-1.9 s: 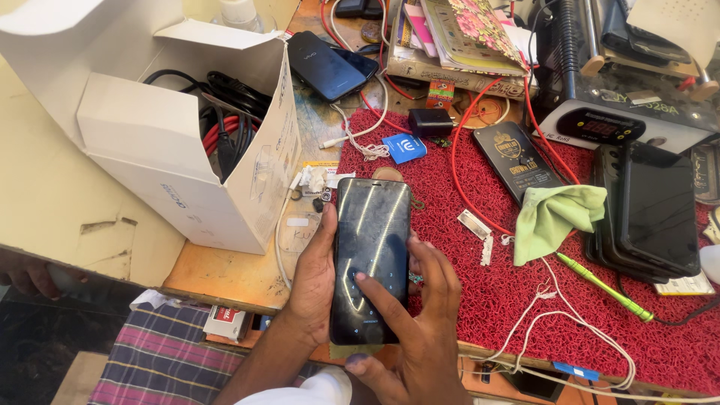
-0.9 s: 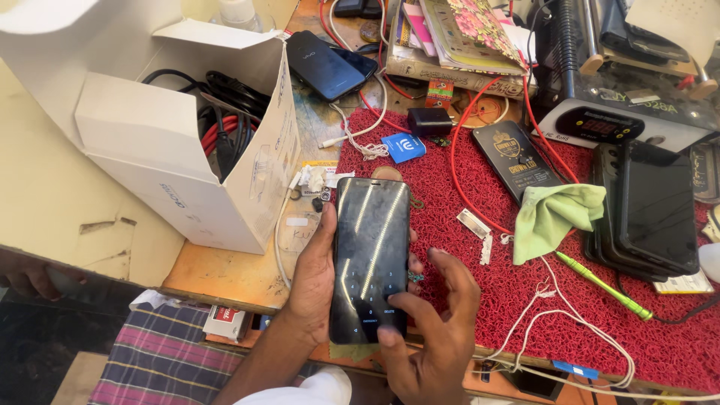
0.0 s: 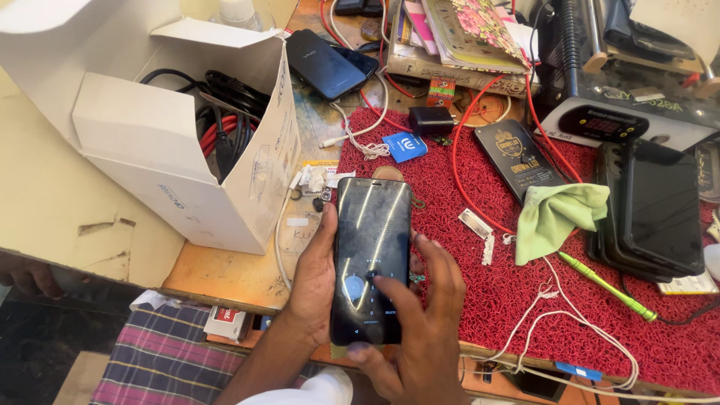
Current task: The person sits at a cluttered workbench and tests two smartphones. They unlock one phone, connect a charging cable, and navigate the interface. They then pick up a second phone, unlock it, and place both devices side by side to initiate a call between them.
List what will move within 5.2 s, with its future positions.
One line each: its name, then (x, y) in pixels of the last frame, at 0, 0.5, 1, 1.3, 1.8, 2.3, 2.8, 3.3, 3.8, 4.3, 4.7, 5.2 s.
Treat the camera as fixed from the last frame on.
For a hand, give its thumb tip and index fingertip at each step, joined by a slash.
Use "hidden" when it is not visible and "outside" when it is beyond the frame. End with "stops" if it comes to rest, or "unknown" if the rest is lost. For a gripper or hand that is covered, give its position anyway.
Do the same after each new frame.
right hand: (356, 342)/(389, 278) (379, 341)/(416, 289) (379, 339)/(395, 296) (364, 340)/(385, 275) (378, 325)/(399, 288) (382, 329)/(400, 285) (409, 321)/(400, 302) (420, 331)/(398, 314) (412, 321)/(395, 291) (417, 324)/(400, 291) (427, 320)/(405, 291) (431, 315)/(406, 291)

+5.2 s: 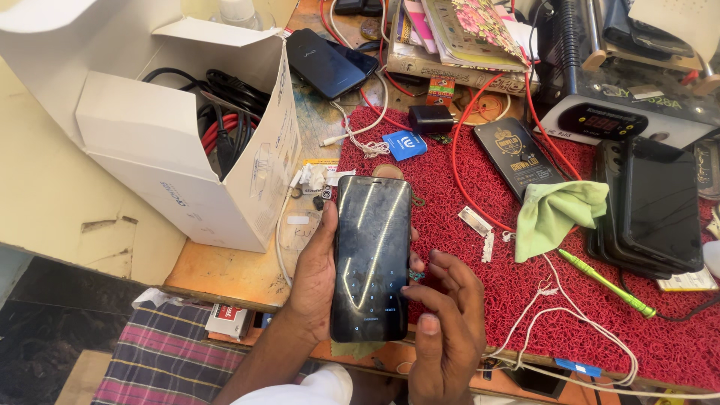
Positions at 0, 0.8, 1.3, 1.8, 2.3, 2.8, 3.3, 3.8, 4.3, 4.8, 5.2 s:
right hand: (433, 312)/(408, 289) (610, 333)/(548, 284) (684, 360)/(679, 361) (633, 354)/(636, 355) (646, 378)/(645, 374) (635, 387)/(633, 379) (659, 404)/(654, 387) (443, 304)/(433, 288) (373, 335)/(372, 271) (350, 353)/(357, 272) (403, 321)/(397, 289)

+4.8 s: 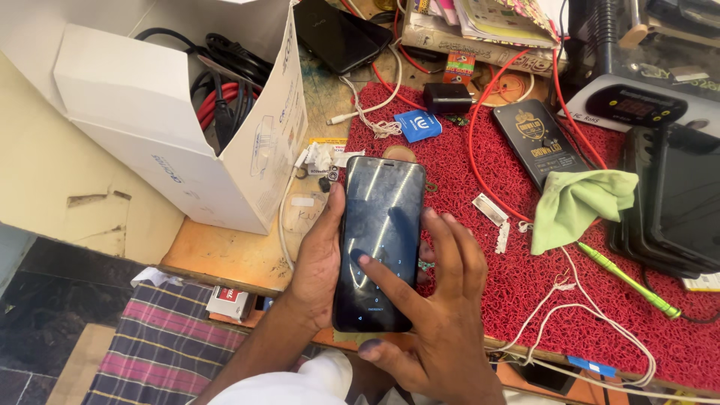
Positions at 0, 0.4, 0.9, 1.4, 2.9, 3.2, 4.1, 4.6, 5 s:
left hand: (329, 184)/(404, 202) (322, 182)/(405, 190) (327, 183)/(407, 197) (325, 181)/(409, 196) (327, 181)/(409, 199) (328, 182)/(412, 200) (328, 185)/(420, 214) (336, 190)/(427, 220) (337, 191)/(426, 214)
right hand: (358, 345)/(368, 259) (416, 314)/(410, 279) (369, 340)/(372, 278) (387, 331)/(410, 260) (431, 301)/(430, 269) (428, 301)/(431, 267) (356, 315)/(451, 222) (381, 315)/(477, 225) (392, 310)/(476, 229)

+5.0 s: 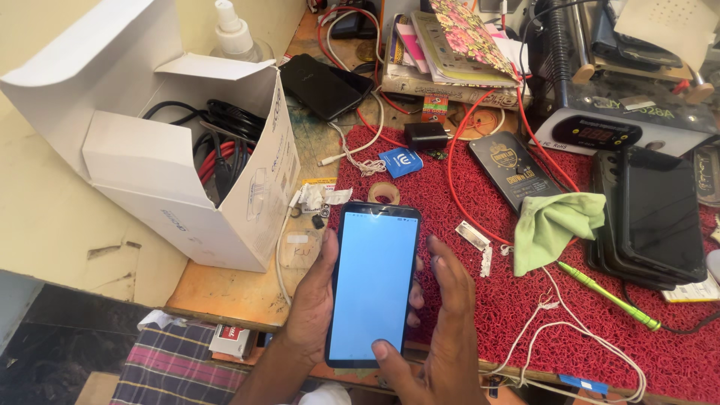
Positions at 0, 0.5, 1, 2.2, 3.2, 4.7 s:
right hand: (377, 339)/(444, 258) (385, 337)/(441, 261) (388, 334)/(431, 260) (395, 335)/(389, 294) (395, 348)/(387, 303) (406, 355)/(390, 322)

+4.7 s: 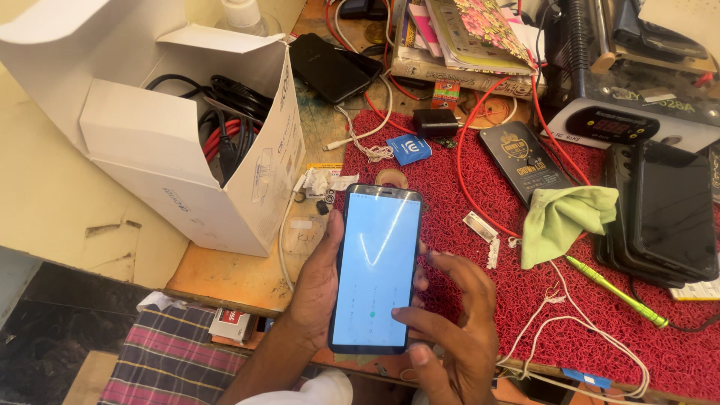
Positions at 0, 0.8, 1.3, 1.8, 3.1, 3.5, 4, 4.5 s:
black smartphone in dark case: (673, 209) (673, 209) (685, 190) (679, 182) (485, 287) stops
left hand: (326, 210)/(409, 222) (322, 210)/(409, 229) (328, 213)/(399, 218) stops
right hand: (417, 343)/(399, 310) (423, 328)/(404, 301) (636, 193)/outside (633, 188)/outside (545, 306)/(541, 272) (530, 344)/(501, 324) (540, 310)/(499, 302) (601, 315)/(542, 293)

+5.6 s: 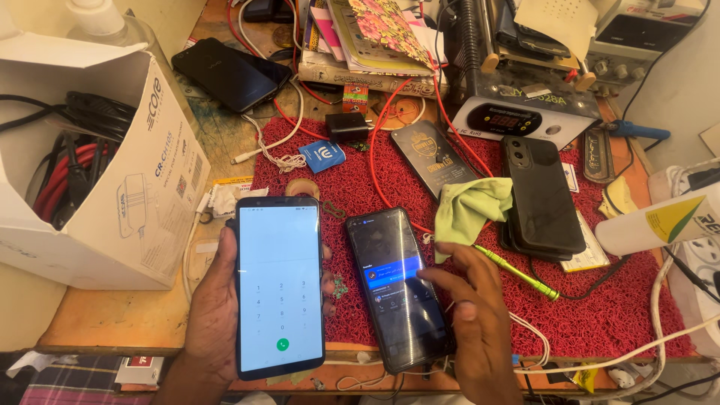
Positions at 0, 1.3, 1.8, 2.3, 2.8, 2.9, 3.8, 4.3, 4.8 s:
right hand: (467, 300)/(428, 273) (452, 288)/(430, 257) (441, 288)/(423, 258) (454, 289)/(427, 258) (435, 281)/(407, 248) (425, 276)/(401, 246) (462, 273)/(421, 245) (436, 290)/(429, 218) (445, 306)/(429, 242)

